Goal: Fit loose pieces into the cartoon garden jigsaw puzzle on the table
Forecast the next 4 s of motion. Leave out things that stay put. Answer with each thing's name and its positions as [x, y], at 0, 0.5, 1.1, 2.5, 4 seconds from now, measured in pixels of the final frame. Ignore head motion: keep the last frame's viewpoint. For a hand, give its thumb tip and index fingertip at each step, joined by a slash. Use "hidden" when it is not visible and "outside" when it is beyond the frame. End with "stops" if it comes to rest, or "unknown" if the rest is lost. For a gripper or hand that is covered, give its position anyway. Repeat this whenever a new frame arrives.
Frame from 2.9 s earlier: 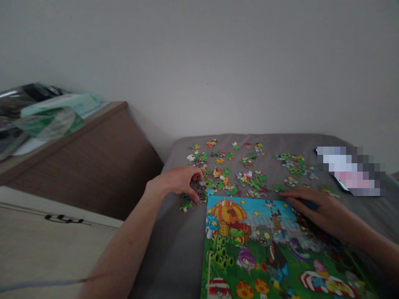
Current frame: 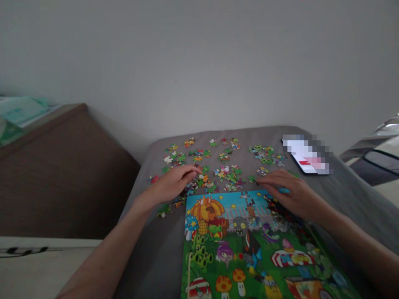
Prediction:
sky-blue puzzle piece: [284, 190] [280, 190] [280, 189] [275, 184] [269, 185]
dark multicolored puzzle piece: hidden [182, 182] [188, 167] hidden hidden
left hand: [196, 174]/[200, 176] [190, 191]/[187, 183] [191, 169]/[186, 174] [226, 186]/[224, 186] [228, 190]/[228, 188]
right hand: [264, 184]/[255, 184] [264, 187]/[253, 187] [266, 185]/[255, 185] [278, 186]/[275, 184] [269, 187]/[264, 186]

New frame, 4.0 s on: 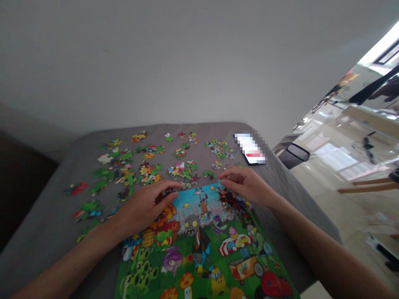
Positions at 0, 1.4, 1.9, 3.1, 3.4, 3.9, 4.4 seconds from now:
sky-blue puzzle piece: [220, 181] [226, 187] [227, 188] [221, 188] [222, 186] [219, 185] [219, 185]
left hand: [180, 192]/[183, 189] [179, 193]/[183, 191] [180, 194]/[182, 192] [180, 193]/[183, 192] [179, 193]/[182, 192] [179, 198]/[182, 196] [179, 199]/[181, 198]
right hand: [220, 183]/[217, 182] [224, 200]/[216, 187] [223, 198]/[214, 188] [219, 189]/[218, 195] [223, 187]/[223, 189] [223, 192]/[222, 195] [226, 199]/[223, 190]

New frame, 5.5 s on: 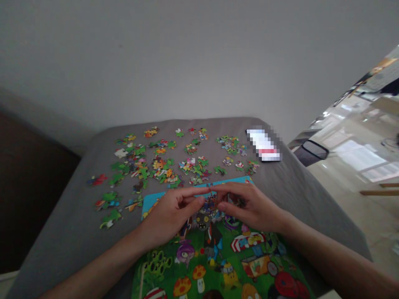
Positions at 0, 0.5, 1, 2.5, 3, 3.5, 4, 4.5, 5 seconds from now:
sky-blue puzzle piece: [212, 188] [215, 189] [229, 180] [247, 185] [254, 189] [254, 190] [253, 186] [255, 201] [254, 201]
left hand: [209, 198]/[212, 193] [211, 200]/[213, 190] [193, 199]/[201, 182] [206, 203]/[204, 203] [206, 205]/[205, 204] [206, 206]/[205, 205] [241, 219]/[244, 216] [242, 225]/[243, 218] [243, 225]/[244, 218]
right hand: [218, 205]/[207, 193] [221, 200]/[211, 198] [232, 186]/[224, 175] [248, 198]/[243, 186] [255, 204]/[251, 193] [256, 205]/[256, 195] [255, 198]/[254, 192] [257, 203]/[255, 204] [257, 207]/[256, 203]

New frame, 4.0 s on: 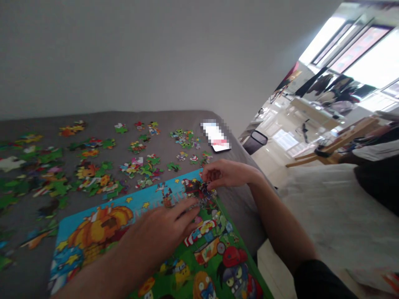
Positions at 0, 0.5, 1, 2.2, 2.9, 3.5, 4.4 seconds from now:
sky-blue puzzle piece: [205, 180] [207, 194] [208, 194] [209, 198] hidden hidden hidden
dark multicolored puzzle piece: hidden hidden hidden hidden [187, 191] [209, 187] [201, 183]
left hand: [193, 216]/[198, 211] [196, 221]/[198, 212] [196, 220]/[198, 213] [192, 207]/[198, 202] [150, 173]/[187, 170] [100, 181]/[117, 181] [108, 187]/[121, 186]
right hand: [207, 191]/[207, 185] [209, 196]/[207, 197] [210, 198]/[209, 195] [211, 199]/[211, 197] [186, 196]/[185, 208] [208, 183]/[205, 188] [202, 185]/[205, 184]

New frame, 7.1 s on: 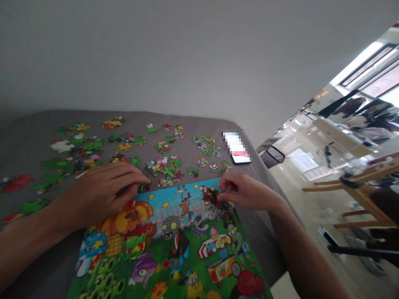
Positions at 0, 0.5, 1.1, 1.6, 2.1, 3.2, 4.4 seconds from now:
green patterned puzzle piece: [225, 166] [225, 166] [227, 169] [217, 198] [226, 214] [230, 221] [232, 232]
left hand: [138, 182]/[148, 184] [136, 178]/[144, 177] [136, 176]/[144, 175] [137, 176]/[145, 176] [138, 177]/[145, 177] stops
right hand: [218, 197]/[225, 194] [237, 160]/[233, 157] [226, 174]/[225, 172] [220, 197]/[215, 196] [226, 217]/[225, 215] [233, 222]/[230, 221] [220, 170]/[216, 162]

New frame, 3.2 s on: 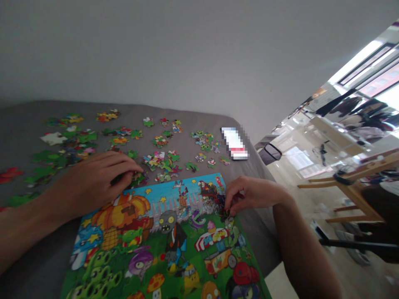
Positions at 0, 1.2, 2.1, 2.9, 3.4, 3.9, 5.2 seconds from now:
green patterned puzzle piece: [227, 215] [229, 226] stops
purple and green puzzle piece: [216, 147] [216, 147] [227, 159] [134, 296] [136, 281] [142, 278] [216, 154]
left hand: [134, 173]/[142, 173] [133, 173]/[140, 174] [135, 173]/[144, 177] [149, 238]/[171, 197] [148, 235]/[170, 199] [148, 233]/[168, 194] [147, 229]/[169, 200]
right hand: [229, 217]/[227, 216] [218, 165]/[214, 157] [225, 164]/[222, 162] [160, 281]/[146, 298] [155, 274]/[145, 285] [149, 289]/[147, 290] [219, 154]/[216, 152]

